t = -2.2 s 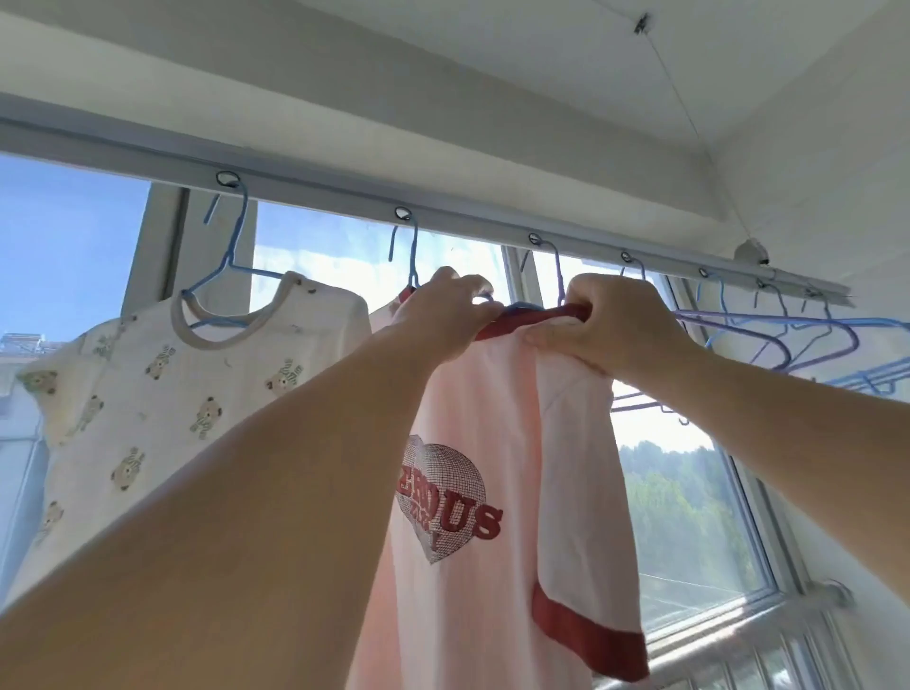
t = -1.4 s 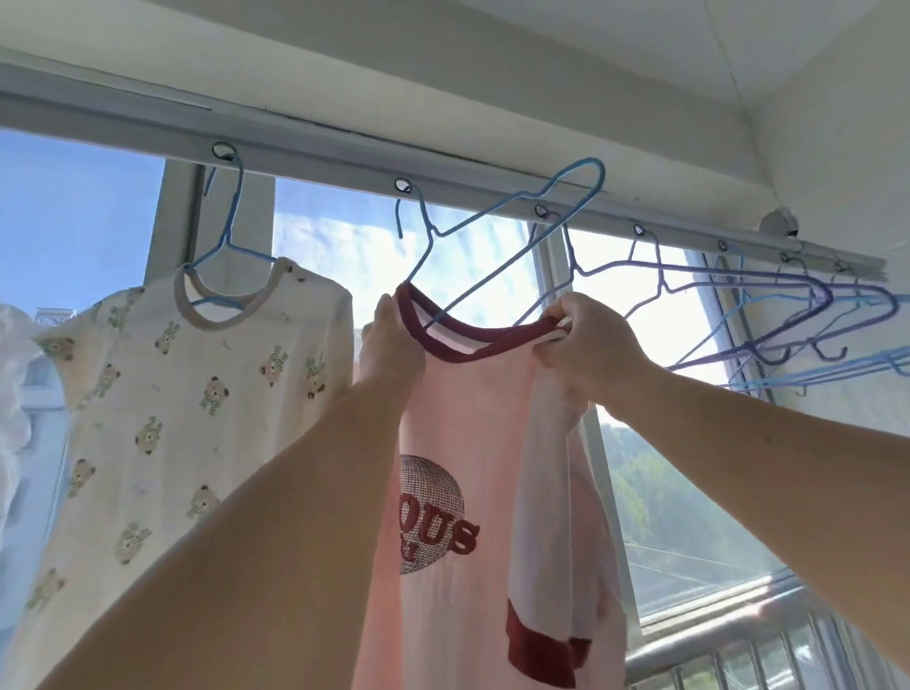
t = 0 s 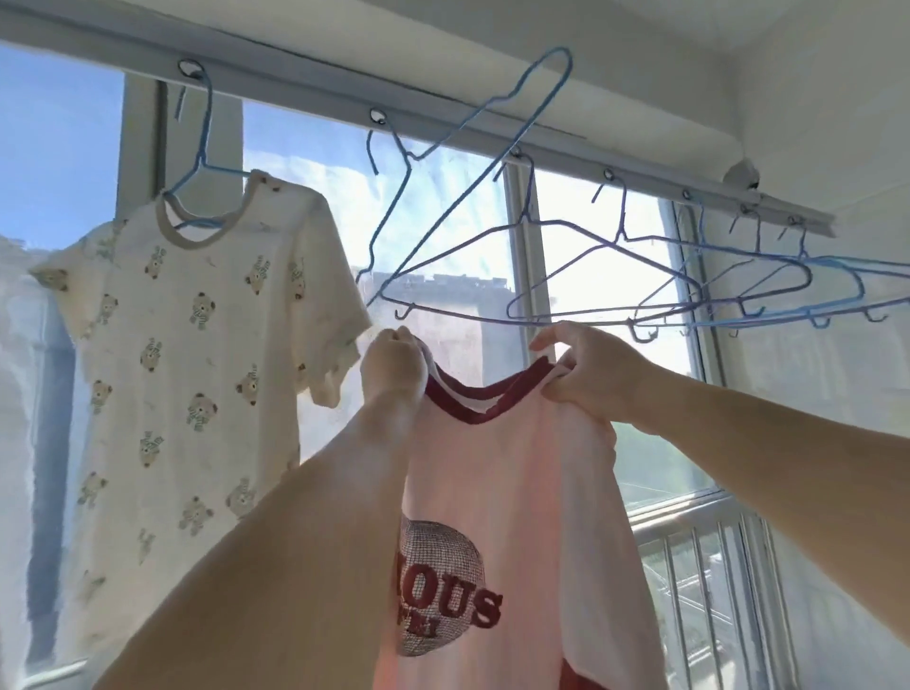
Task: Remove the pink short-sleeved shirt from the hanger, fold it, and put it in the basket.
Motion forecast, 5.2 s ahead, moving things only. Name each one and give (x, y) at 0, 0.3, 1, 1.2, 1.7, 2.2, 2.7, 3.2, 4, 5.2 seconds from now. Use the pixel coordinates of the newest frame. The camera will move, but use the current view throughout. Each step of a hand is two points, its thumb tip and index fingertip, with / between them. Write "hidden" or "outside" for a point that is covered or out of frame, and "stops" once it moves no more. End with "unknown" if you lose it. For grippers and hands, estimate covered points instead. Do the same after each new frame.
pink T-shirt with red trim: (512, 541) outside outside outside outside outside outside outside outside outside
left hand: (395, 331)/(402, 338) (451, 463)/(459, 483) outside outside outside outside outside outside outside outside
right hand: (547, 381)/(524, 351) (632, 528)/(615, 501) outside outside outside outside outside outside outside outside

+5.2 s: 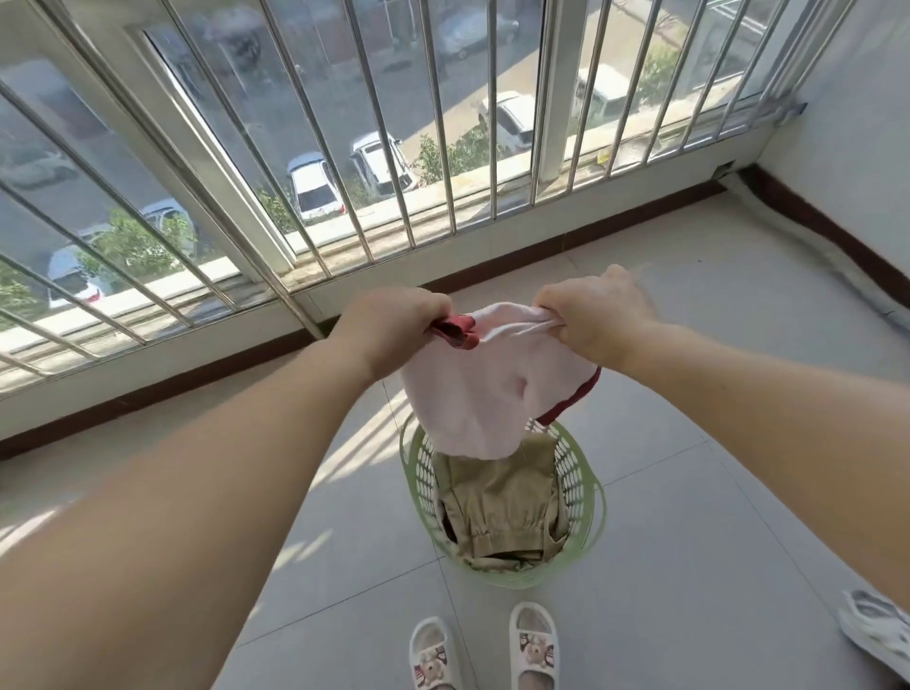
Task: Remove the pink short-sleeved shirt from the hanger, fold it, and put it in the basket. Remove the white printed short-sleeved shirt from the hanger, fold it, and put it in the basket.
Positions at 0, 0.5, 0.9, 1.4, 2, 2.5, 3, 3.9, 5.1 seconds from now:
pink T-shirt with red trim: (491, 381) (477, 444) (480, 467) (486, 452) (489, 468) stops
left hand: (442, 320)/(441, 322) (445, 478)/(456, 481) (444, 502)/(458, 508) (450, 431)/(470, 410) (466, 397)/(477, 378) (384, 142)/(376, 181) unknown
right hand: (552, 299)/(546, 313) (534, 474)/(529, 478) (537, 506)/(533, 511) (523, 422)/(511, 406) (483, 383)/(475, 377) (382, 162)/(381, 174) unknown

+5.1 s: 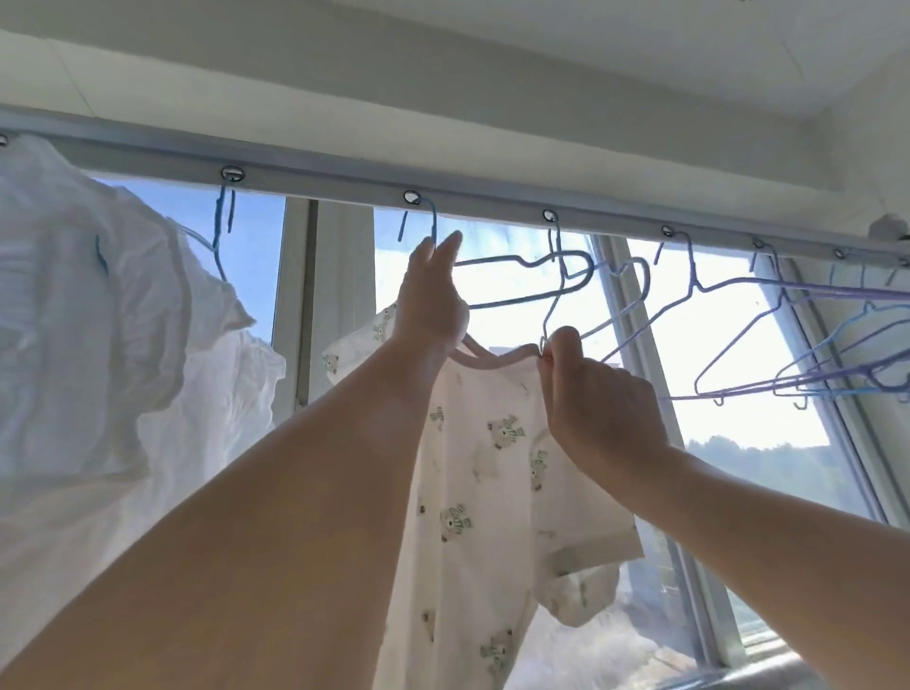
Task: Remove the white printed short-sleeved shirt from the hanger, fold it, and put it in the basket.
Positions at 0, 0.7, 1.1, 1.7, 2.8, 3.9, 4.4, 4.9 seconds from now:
white bear-print T-shirt: (483, 498) (490, 520) (508, 593) outside hidden hidden hidden hidden
left hand: (434, 289)/(449, 226) (423, 300)/(442, 312) (426, 334)/(435, 380) outside unknown
right hand: (538, 358)/(554, 359) (549, 374)/(552, 375) (534, 401)/(544, 408) outside outside unknown

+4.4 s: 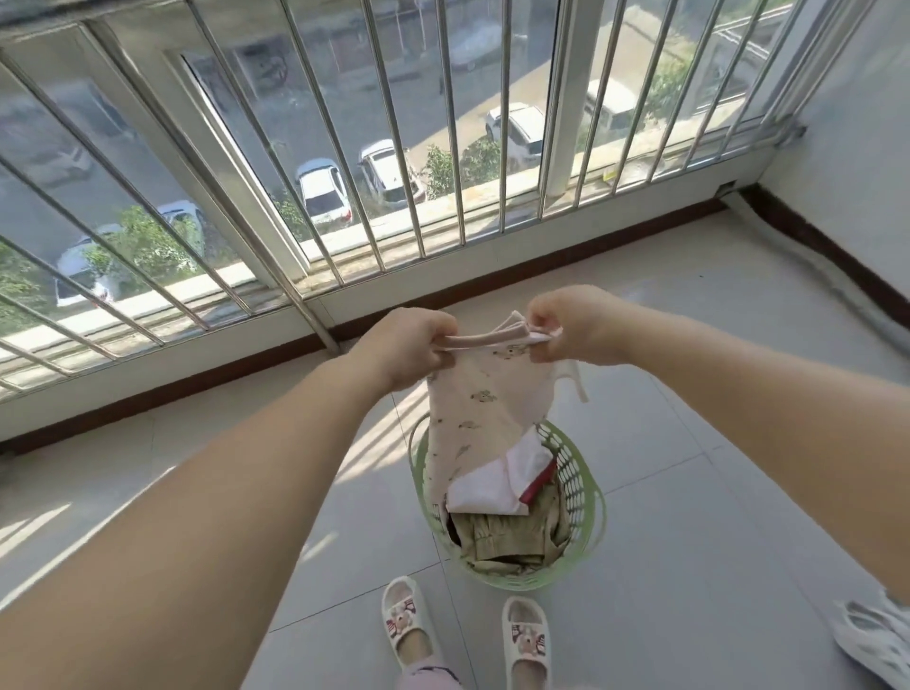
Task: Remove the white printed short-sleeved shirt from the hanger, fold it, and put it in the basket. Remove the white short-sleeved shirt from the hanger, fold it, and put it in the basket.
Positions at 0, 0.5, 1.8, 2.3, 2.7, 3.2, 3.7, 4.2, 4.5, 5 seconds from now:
white bear-print T-shirt: (486, 398) (509, 379) (510, 478) (513, 471) (513, 473) (508, 527) (497, 535) (497, 535) hidden hidden
left hand: (449, 358)/(453, 352) (475, 353)/(481, 355) (483, 454)/(492, 434) (498, 526)/(503, 505) (486, 510)/(497, 502) (486, 562)/(496, 566) (484, 492)/(498, 495) (414, 368)/(431, 375) (283, 164)/(322, 155) unknown
right hand: (528, 353)/(535, 348) (542, 344)/(536, 347) (534, 449)/(525, 434) (518, 528)/(513, 502) (520, 507)/(513, 500) (533, 562)/(516, 564) (509, 497)/(495, 501) (421, 384)/(416, 396) (272, 197)/(290, 206) unknown

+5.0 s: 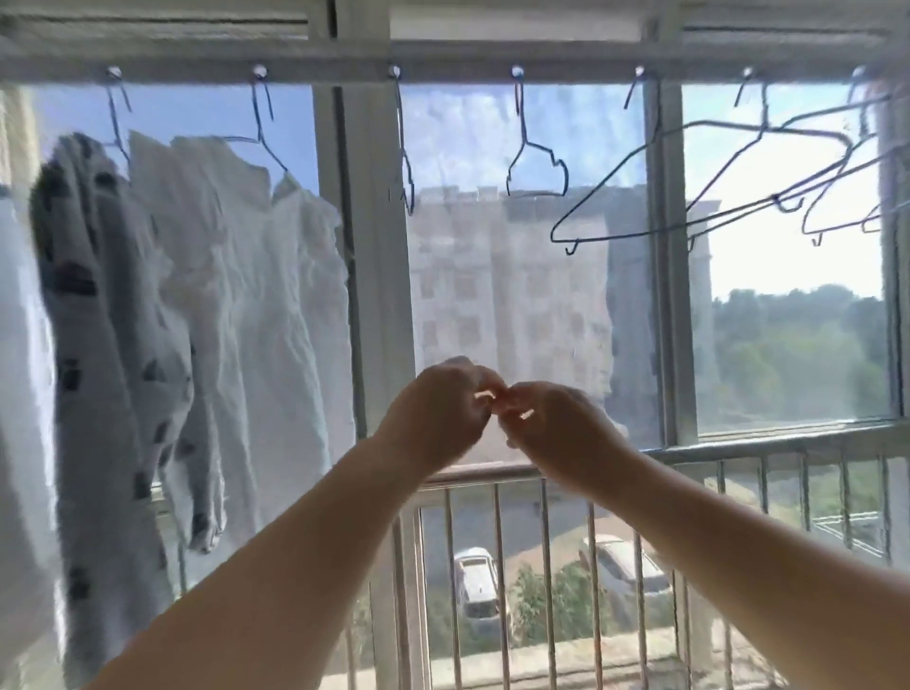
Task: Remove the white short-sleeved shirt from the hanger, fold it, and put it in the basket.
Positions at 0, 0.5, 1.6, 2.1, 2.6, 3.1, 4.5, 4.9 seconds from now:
plain white ruffled short-sleeved shirt: (256, 327) (256, 327) (225, 319) (194, 409) (195, 514) (292, 587) outside outside
left hand: (492, 393)/(511, 385) (268, 203)/(298, 178) (165, 236)/(147, 233) (226, 284)/(211, 290) (253, 355)/(245, 361) (290, 413)/(278, 417) (428, 587)/(421, 596) (524, 663)/(515, 677)
right hand: (501, 403)/(483, 402) (319, 239)/(301, 231) (205, 189)/(215, 183) (253, 253)/(255, 249) (278, 470)/(259, 459) (323, 602)/(344, 577) (574, 639)/(586, 649) (665, 689)/outside

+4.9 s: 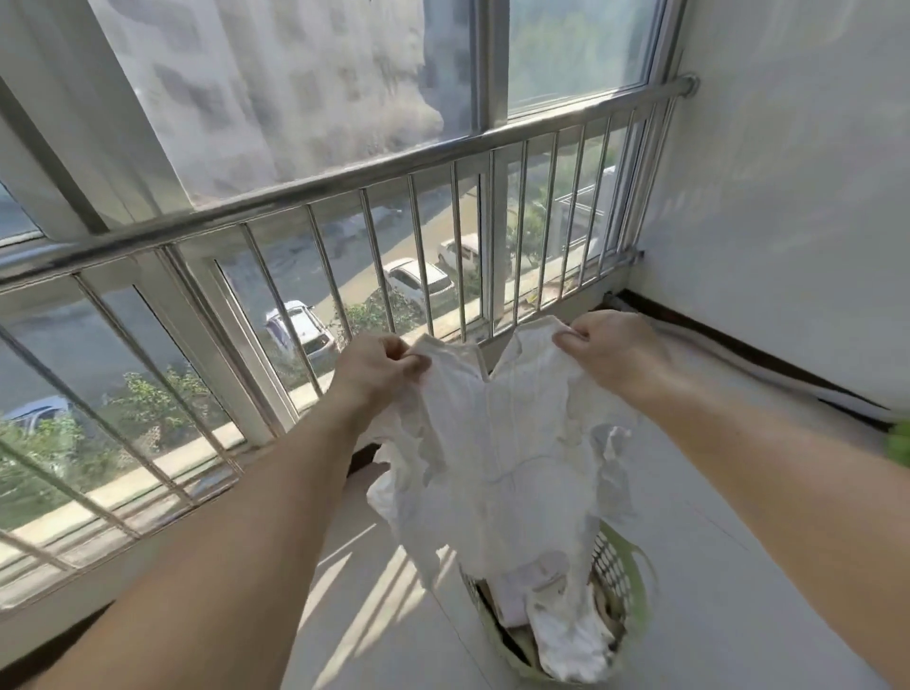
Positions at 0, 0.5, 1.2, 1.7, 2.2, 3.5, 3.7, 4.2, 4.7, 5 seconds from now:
plain white ruffled short-sleeved shirt: (498, 455) (623, 488) (698, 487) (672, 490) (695, 475) (601, 525) (585, 578) (574, 590) (556, 582) (554, 592)
left hand: (430, 354)/(423, 369) (565, 388)/(553, 407) (639, 389)/(651, 403) (652, 387)/(659, 391) (644, 450)/(625, 412) (570, 548)/(584, 540) (570, 629)/(585, 624) (543, 555)/(545, 551) (565, 625)/(554, 590) (564, 627)/(551, 601)
right hand: (557, 325)/(588, 356) (672, 366)/(706, 398) (700, 375)/(733, 405) (661, 430)/(644, 398) (726, 398)/(686, 392) (655, 527)/(621, 519) (649, 611)/(615, 610) (592, 535)/(578, 529) (565, 633)/(554, 595) (561, 642)/(550, 608)

